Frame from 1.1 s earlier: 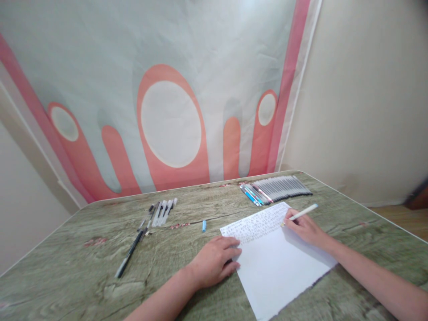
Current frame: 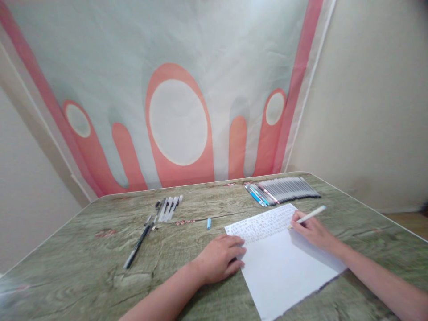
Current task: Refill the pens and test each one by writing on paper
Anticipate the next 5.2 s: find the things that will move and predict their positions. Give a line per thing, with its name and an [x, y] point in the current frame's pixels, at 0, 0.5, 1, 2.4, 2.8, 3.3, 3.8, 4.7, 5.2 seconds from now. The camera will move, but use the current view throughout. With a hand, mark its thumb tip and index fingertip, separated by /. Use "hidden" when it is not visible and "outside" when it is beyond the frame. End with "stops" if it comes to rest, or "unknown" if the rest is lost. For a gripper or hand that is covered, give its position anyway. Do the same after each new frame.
white pen: [308, 216] [314, 218] [300, 236] [250, 205] [253, 202] [254, 202] [242, 197] [222, 221] [220, 223]
light blue pen cap: [209, 223] [209, 223] [209, 223] hidden hidden [208, 226] [207, 226] [204, 218] [204, 215]
gold pen nib: [290, 227] [292, 228] [277, 223] hidden hidden hidden hidden [212, 214] [210, 217]
left hand: [244, 267]/[249, 256] [245, 273]/[248, 259] [245, 275]/[246, 258] [217, 234]/[216, 226] [217, 233]/[216, 224] [216, 233]/[212, 218] [209, 227]/[209, 224] [205, 219]/[206, 216] [204, 214]/[203, 213]
right hand: [294, 224]/[298, 228] [296, 228]/[299, 231] [286, 235]/[281, 225] [246, 196]/[242, 198] [250, 195]/[244, 196] [251, 194]/[247, 194] [245, 197]/[249, 198] [225, 221]/[226, 223] [224, 224]/[225, 226]

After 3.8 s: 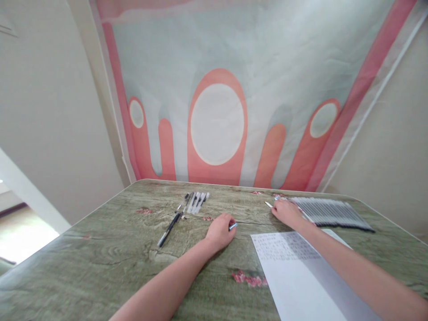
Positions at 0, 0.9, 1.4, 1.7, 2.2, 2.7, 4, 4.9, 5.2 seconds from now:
white pen: [272, 207] [252, 225] [250, 227] [249, 227] [251, 225] [250, 225] [279, 207] [281, 213] [281, 213]
light blue pen cap: [233, 226] [231, 218] [232, 215] [238, 218] [240, 217] [239, 216] [274, 200] stops
black pen: [169, 229] [169, 229] [169, 229] [169, 229] [169, 229] [169, 229] [169, 229] [176, 220] [177, 216]
left hand: [235, 228]/[235, 225] [232, 219]/[233, 217] [232, 213]/[230, 213] [238, 217]/[236, 215] [242, 220]/[239, 212] [241, 221]/[239, 212] [241, 230]/[242, 219] [180, 223]/[176, 217] [179, 224]/[182, 219]
right hand: [274, 207]/[278, 209] [254, 226]/[254, 229] [253, 229]/[253, 231] [252, 229]/[253, 231] [253, 228]/[253, 231] [253, 228]/[252, 231] [277, 205]/[280, 204] [245, 222]/[245, 225] [249, 225]/[249, 228]

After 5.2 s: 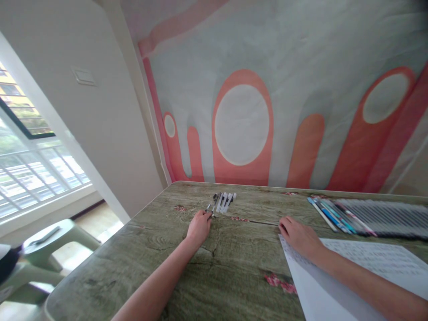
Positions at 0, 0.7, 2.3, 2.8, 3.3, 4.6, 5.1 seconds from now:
white pen: [323, 216] [323, 216] [323, 216] [325, 217] [317, 207] [259, 246] [260, 245]
light blue pen cap: [310, 201] [310, 201] [310, 201] [312, 200] [311, 200] [241, 224] [242, 225]
black pen: [208, 212] [222, 222] [236, 221] [220, 224] [212, 219] [202, 232] [202, 232]
left hand: [210, 220]/[213, 216] [224, 230]/[228, 226] [232, 233]/[240, 228] [217, 235]/[225, 231] [208, 230]/[216, 225] [240, 221]/[243, 220] [238, 220]/[241, 222]
right hand: [282, 226]/[282, 229] [270, 228]/[272, 229] unknown

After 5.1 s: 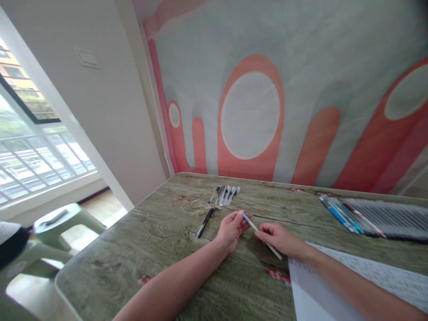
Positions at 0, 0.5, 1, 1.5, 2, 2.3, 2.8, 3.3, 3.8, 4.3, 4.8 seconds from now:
white pen: [263, 238] [264, 238] [277, 245] [276, 246] [280, 247] [278, 242] [297, 223] [300, 216] [283, 234] [285, 239] [284, 239]
light blue pen cap: [246, 218] [245, 219] [254, 224] [254, 225] [242, 215] [247, 219] [268, 217] [290, 215] [314, 213] stops
gold pen nib: hidden hidden hidden hidden [256, 226] [257, 221] [279, 198] [285, 191] [265, 212] [254, 208] hidden
left hand: [242, 213]/[245, 215] [241, 212]/[243, 217] [251, 220]/[252, 223] [253, 220]/[252, 229] [239, 210]/[242, 216] [249, 220]/[250, 218] unknown
right hand: [255, 234]/[263, 242] [255, 234]/[262, 243] [258, 227]/[261, 238] [259, 228]/[259, 241] [260, 231]/[260, 241] [263, 226]/[260, 235] [284, 206]/[281, 212] [290, 199]/[285, 205] [271, 215]/[266, 227] [268, 222]/[270, 230] [267, 223]/[268, 231]

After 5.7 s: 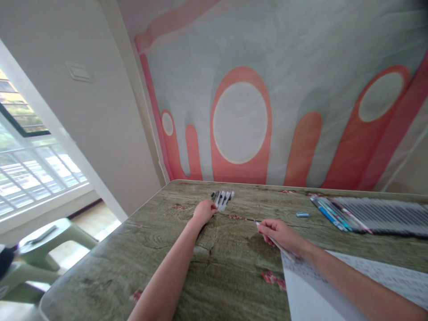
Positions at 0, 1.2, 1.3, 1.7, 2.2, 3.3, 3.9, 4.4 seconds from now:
white pen: [274, 241] [273, 236] [273, 236] [273, 238] [264, 227] [260, 223] stops
left hand: [217, 212]/[217, 211] [249, 216]/[250, 216] [250, 217]/[250, 216] [251, 218]/[252, 217] [253, 217]/[250, 211] stops
right hand: [259, 227]/[262, 235] [261, 222]/[260, 231] [262, 223]/[261, 232] [260, 224]/[262, 234] [260, 227]/[262, 226] [262, 224]/[260, 227] [261, 226]/[261, 222] [261, 225]/[264, 225]

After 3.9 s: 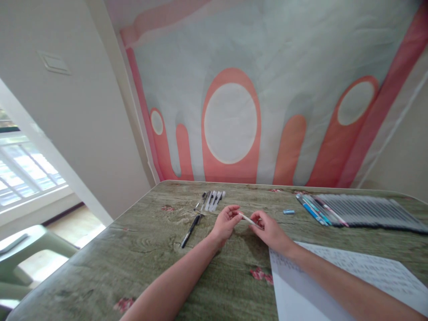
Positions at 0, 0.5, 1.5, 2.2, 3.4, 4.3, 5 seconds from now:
white pen: [250, 221] [251, 220] [250, 219] [254, 222] [385, 233] [420, 255] outside
sheet of paper with handwriting: [341, 285] [341, 285] [341, 285] [341, 285] [360, 299] [365, 285] [366, 283]
small white pen tip: [239, 213] [240, 212] [240, 212] [237, 205] [341, 227] [374, 254] [386, 249]
left hand: [242, 216]/[239, 208] [242, 215]/[240, 208] [242, 214]/[240, 207] [235, 208]/[234, 202] outside/[334, 300] [323, 304]/[339, 283] [323, 303]/[340, 284]
right hand: [250, 225]/[251, 221] [251, 224]/[253, 224] [251, 219]/[251, 224] [256, 215]/[244, 210] [354, 226]/[353, 229] [386, 252]/[390, 258] [391, 249]/[395, 256]

